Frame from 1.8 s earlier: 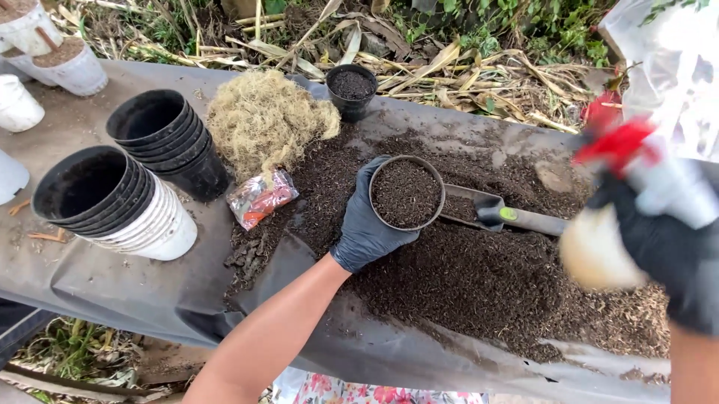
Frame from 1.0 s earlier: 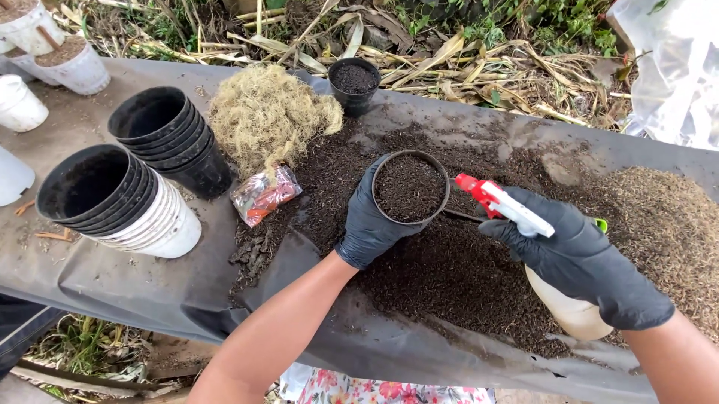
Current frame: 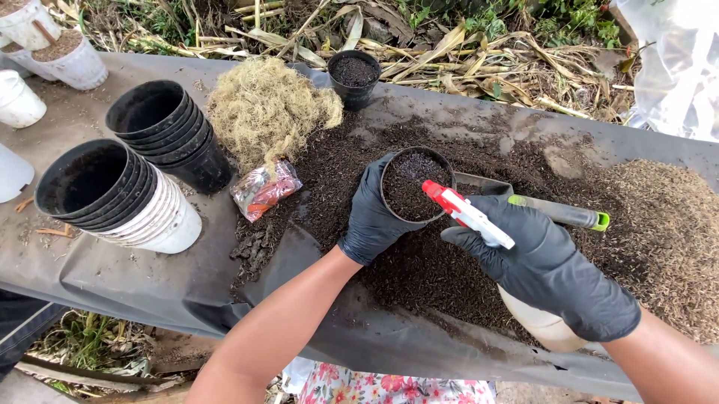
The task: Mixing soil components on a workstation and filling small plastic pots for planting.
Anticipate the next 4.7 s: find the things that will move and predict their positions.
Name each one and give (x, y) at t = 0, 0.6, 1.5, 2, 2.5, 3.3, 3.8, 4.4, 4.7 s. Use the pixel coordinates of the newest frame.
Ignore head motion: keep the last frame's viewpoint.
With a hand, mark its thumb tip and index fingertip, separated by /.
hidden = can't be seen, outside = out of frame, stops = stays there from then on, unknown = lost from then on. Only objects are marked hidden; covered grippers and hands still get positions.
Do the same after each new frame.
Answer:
white spray bottle with red trigger: (517, 281) (515, 293) (553, 290) (551, 291) (539, 289) (544, 284) (531, 290) (547, 294) (547, 271)
right hand: (462, 239)/(450, 212) (459, 261)/(445, 225) (496, 255)/(484, 211) (503, 247)/(489, 209) (497, 227)/(480, 214) (513, 202)/(490, 201) (483, 256)/(480, 209) (501, 252)/(483, 214) (501, 237)/(495, 191)

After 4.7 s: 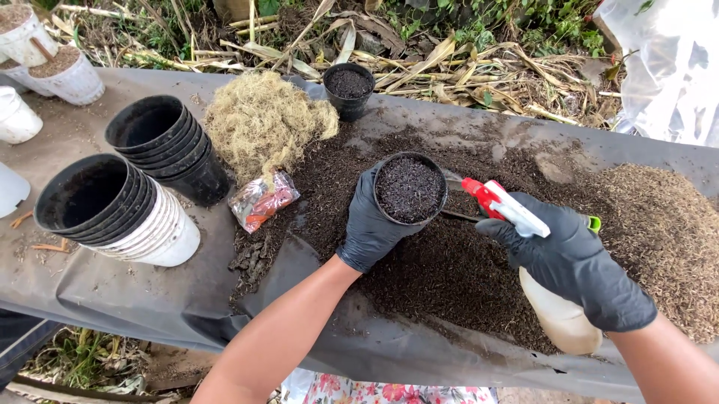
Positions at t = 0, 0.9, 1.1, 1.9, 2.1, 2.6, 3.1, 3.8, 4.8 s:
small black pot filled with soil: (410, 191) (410, 191) (409, 192) (405, 193) (404, 192) (410, 192) (418, 141) (400, 77) (396, 87)
white spray bottle with red trigger: (543, 275) (555, 289) (617, 251) (595, 142) stops
left hand: (428, 215)/(391, 162) (431, 214)/(394, 160) (428, 214)/(391, 160) (431, 213)/(396, 161) (429, 212)/(390, 164) (428, 222)/(388, 165) (432, 240)/(386, 177) (422, 229)/(407, 181) (418, 227)/(401, 179)
right hand: (497, 242)/(490, 198) (543, 214)/(505, 201) (576, 178)/(559, 179) (621, 75)/(651, 89) (609, 89)/(619, 93) (449, 217)/(477, 147) (393, 181)/(422, 111) (386, 93)/(401, 70) (383, 106)/(405, 76)

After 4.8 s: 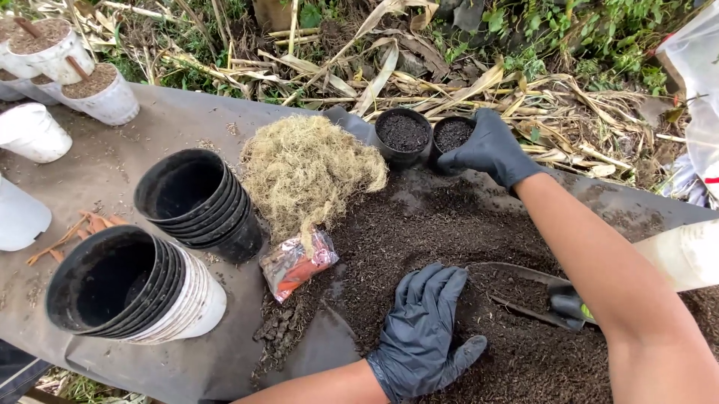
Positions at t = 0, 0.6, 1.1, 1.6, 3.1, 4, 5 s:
garden trowel with gray and green handle: (571, 304) (571, 304) (571, 304) (571, 304) (571, 304) (693, 315) (602, 232)
left hand: (482, 341)/(462, 272) (481, 340)/(462, 273) (481, 341)/(462, 272) (480, 341)/(461, 272) (476, 338)/(457, 274) (413, 261)/(377, 222) (425, 220)/(423, 205)
right hand: (436, 163)/(464, 130) (432, 161)/(468, 122) (428, 158)/(467, 126) (433, 169)/(475, 103) (533, 219)/(554, 181) (718, 333)/outside (632, 265)/(618, 233)

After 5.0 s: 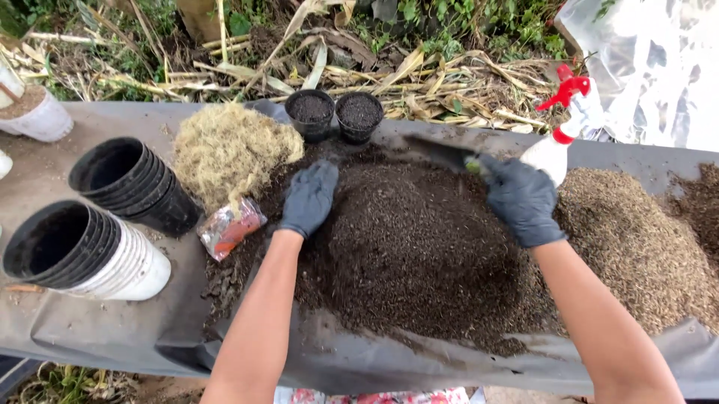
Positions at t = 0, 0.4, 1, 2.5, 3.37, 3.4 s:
garden trowel with gray and green handle: (466, 162) (444, 187) (508, 237) (394, 326) (506, 290) (504, 300)
left hand: (331, 174)/(333, 165) (318, 179)/(333, 169) (315, 168)/(340, 170) (304, 166)/(342, 180) (325, 200)/(325, 192) (325, 200)/(327, 188)
right hand: (489, 182)/(479, 161) (462, 202)/(455, 180) (510, 262)/(536, 223) (424, 322)/(406, 324) (514, 296)/(508, 285) (511, 304)/(502, 290)

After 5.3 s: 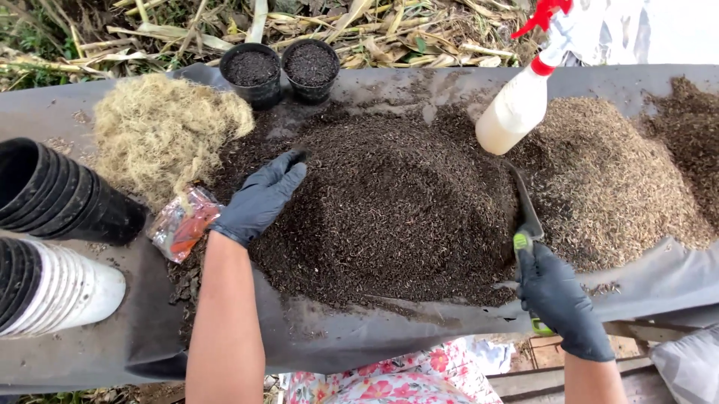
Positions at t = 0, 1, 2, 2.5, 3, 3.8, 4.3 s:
garden trowel with gray and green handle: (526, 232) (392, 179) (439, 130) (486, 130) (526, 166) (507, 194) (546, 261)
left hand: (303, 164)/(300, 150) (339, 157)/(319, 128) (337, 131)/(346, 122) (331, 130)/(344, 122) (306, 183)/(294, 152) (278, 175)/(285, 163) (243, 174)/(270, 157)
right hand: (522, 251)/(507, 263) (411, 188)/(413, 176) (453, 141)/(443, 137) (502, 145)/(497, 130) (532, 183)/(541, 190) (511, 206)/(522, 210) (542, 278)/(557, 254)

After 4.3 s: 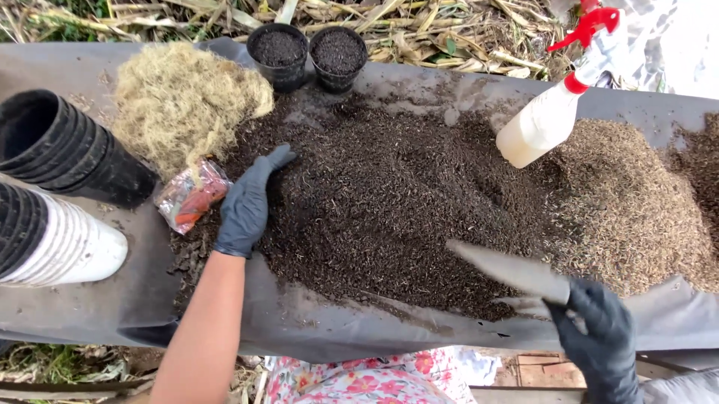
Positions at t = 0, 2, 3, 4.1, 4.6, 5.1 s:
garden trowel with gray and green handle: (553, 287) (491, 219) (510, 205) (459, 203) (467, 112) (466, 135)
left hand: (260, 159)/(288, 145) (260, 227)/(239, 186) (293, 150)/(262, 130) (300, 192)/(312, 171) (337, 113)/(328, 97) (341, 102)/(353, 95)
right hand: (546, 303)/(565, 281) (485, 228)/(494, 243) (508, 208)/(516, 202) (454, 216)/(479, 217) (474, 118)/(491, 124) (472, 149)/(471, 134)

